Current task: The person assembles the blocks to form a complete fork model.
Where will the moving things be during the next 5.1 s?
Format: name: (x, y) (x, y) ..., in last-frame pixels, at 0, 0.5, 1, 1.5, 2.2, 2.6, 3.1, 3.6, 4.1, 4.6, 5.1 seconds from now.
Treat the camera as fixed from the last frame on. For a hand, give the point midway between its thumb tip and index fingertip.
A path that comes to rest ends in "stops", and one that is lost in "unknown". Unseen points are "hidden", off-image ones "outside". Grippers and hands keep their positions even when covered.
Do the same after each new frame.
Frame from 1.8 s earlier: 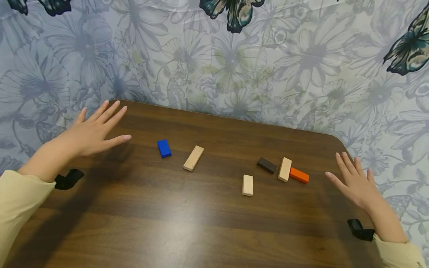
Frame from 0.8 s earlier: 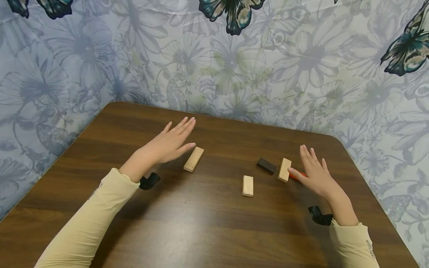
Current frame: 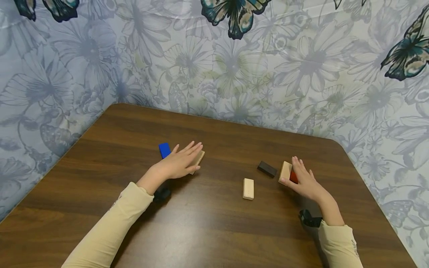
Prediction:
long plain wooden block: (286, 173) (286, 173) (285, 172) (284, 171) (284, 169) (281, 164) (260, 162) (230, 182) (221, 194) (222, 196) (223, 199)
right hand: (282, 168) (280, 169) (283, 172) (281, 171) (281, 169) (278, 164) (256, 162) (227, 180) (217, 191) unknown

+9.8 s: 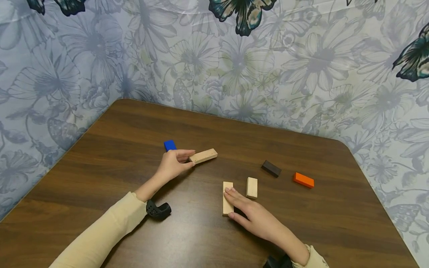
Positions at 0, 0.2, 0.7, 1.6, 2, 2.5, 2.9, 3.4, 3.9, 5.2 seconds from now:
long plain wooden block: (203, 156) (206, 155) (225, 164) (229, 173) (229, 174) (229, 178) (229, 178) (229, 178) (231, 178) (233, 176)
left hand: (190, 158) (192, 156) (210, 162) (216, 170) (216, 173) (216, 176) (216, 178) (217, 179) (222, 179) (229, 191)

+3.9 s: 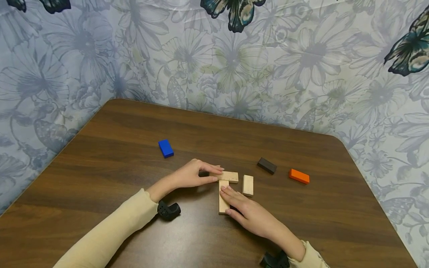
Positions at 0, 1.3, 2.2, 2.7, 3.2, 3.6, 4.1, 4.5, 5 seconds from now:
left hand: (214, 177) (221, 189) unknown

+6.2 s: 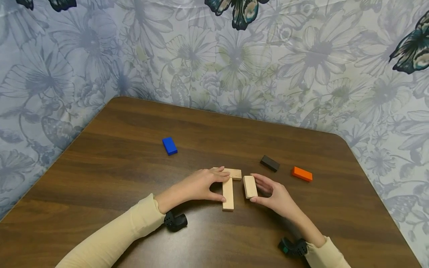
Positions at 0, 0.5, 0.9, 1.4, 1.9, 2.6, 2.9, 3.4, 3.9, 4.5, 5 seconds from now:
short plain wooden block: (250, 187) (244, 203) (236, 215) (233, 220) (227, 223) (227, 223) (227, 224) (227, 223) (225, 220) stops
right hand: (245, 187) (239, 202) (231, 214) (227, 218) (223, 221) (221, 220) (221, 220) (221, 218) (219, 215) (218, 214) unknown

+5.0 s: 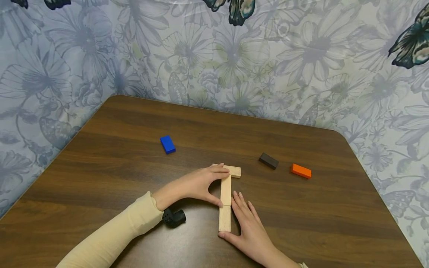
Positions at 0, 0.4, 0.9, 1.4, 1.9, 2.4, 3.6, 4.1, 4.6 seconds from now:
orange block: (301, 171) (301, 171) (301, 171) (301, 171) (301, 169) (301, 168) (302, 166) (290, 162) (257, 161)

